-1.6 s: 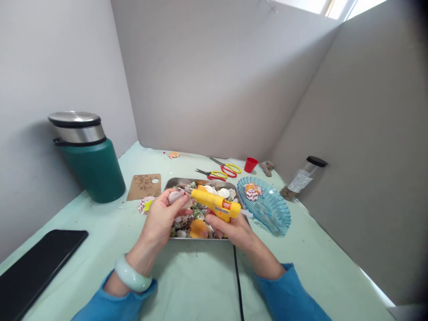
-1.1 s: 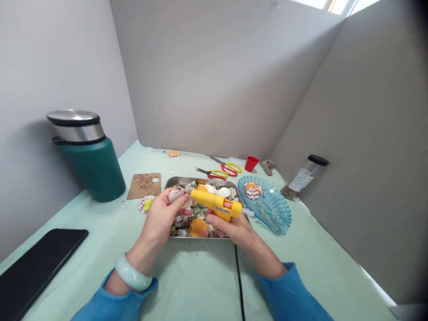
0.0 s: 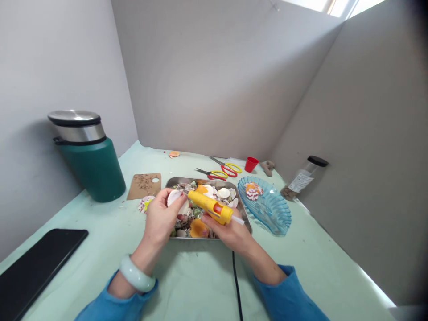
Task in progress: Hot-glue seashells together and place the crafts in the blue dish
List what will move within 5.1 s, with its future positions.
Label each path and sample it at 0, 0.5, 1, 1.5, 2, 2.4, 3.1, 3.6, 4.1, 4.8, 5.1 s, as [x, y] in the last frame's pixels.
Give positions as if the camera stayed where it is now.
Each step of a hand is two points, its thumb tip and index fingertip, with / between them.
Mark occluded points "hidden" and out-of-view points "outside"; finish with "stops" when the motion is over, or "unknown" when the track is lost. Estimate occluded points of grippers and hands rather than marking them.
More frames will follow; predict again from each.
yellow hot glue gun: [211, 206] [214, 205] [217, 204] [216, 204] [216, 203] [216, 203] [220, 201] stops
right hand: [203, 217]/[204, 217] [205, 217]/[205, 217] [206, 217]/[207, 218] [206, 216]/[206, 216] [206, 216]/[206, 217] [205, 217]/[206, 216] [208, 212]/[208, 213] [210, 213]/[210, 217] [213, 214]/[212, 218] stops

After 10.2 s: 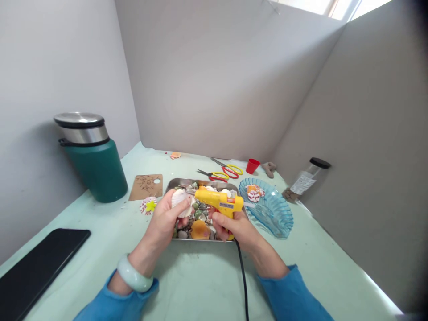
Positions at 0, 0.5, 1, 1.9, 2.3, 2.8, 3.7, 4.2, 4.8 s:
yellow hot glue gun: [222, 202] [220, 202] [221, 202] [220, 202] [220, 203] [224, 199] [202, 229] stops
left hand: [194, 198]/[185, 201] [192, 197]/[184, 200] [193, 197]/[185, 200] [186, 194]/[181, 198] [184, 193]/[180, 196] [183, 193]/[180, 197] [189, 195]/[188, 197] [197, 199]/[193, 203] [197, 199]/[193, 200]
right hand: [212, 214]/[213, 220] [211, 215]/[212, 220] [211, 215]/[212, 220] [211, 215]/[212, 221] [211, 216]/[211, 221] [214, 208]/[215, 216] [193, 212]/[198, 211] [203, 207]/[207, 219] [202, 209]/[209, 219]

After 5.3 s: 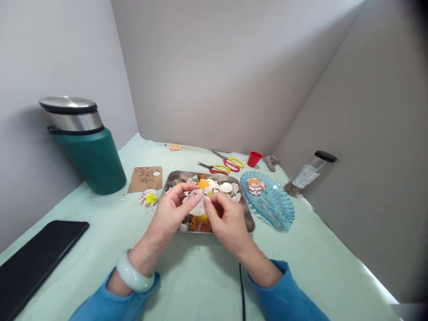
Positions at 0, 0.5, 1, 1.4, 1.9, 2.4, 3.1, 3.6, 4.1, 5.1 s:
white seashell craft: [196, 204] [203, 208] [202, 207] [203, 208] [205, 207] [202, 207] [198, 204] [196, 207] [198, 204] [195, 203]
left hand: [200, 196]/[197, 191] [206, 199]/[201, 199] [207, 198]/[200, 199] [206, 197]/[201, 199] [202, 195]/[202, 196] [200, 193]/[200, 196] [204, 195]/[202, 195] [203, 197]/[204, 198] [203, 198]/[206, 195] [205, 200]/[203, 199]

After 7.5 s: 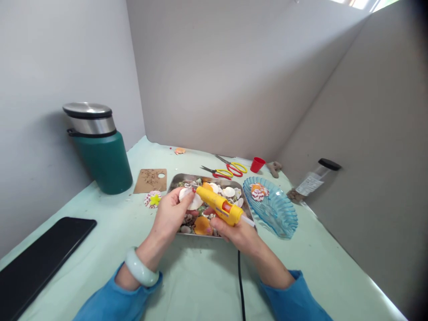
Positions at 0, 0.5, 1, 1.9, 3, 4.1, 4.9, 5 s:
yellow hot glue gun: [220, 205] [221, 205] [220, 205] [222, 205] [232, 197] stops
right hand: [210, 220]/[206, 215] [211, 219]/[206, 215] [211, 219]/[206, 215] [214, 219]/[206, 216] [226, 210]/[215, 214] [228, 212]/[214, 216] [225, 210]/[215, 215] [225, 210]/[215, 214]

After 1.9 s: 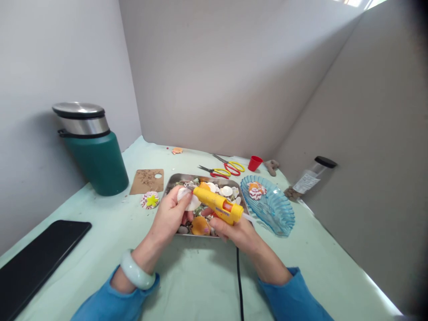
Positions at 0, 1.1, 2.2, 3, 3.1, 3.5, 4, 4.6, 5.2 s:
yellow hot glue gun: [219, 204] [229, 197] [228, 197] [227, 197] stops
right hand: [211, 219]/[203, 216] [224, 210]/[212, 214] [225, 212]/[211, 216] [222, 210]/[212, 215] [222, 209]/[212, 214] [220, 210]/[211, 214] stops

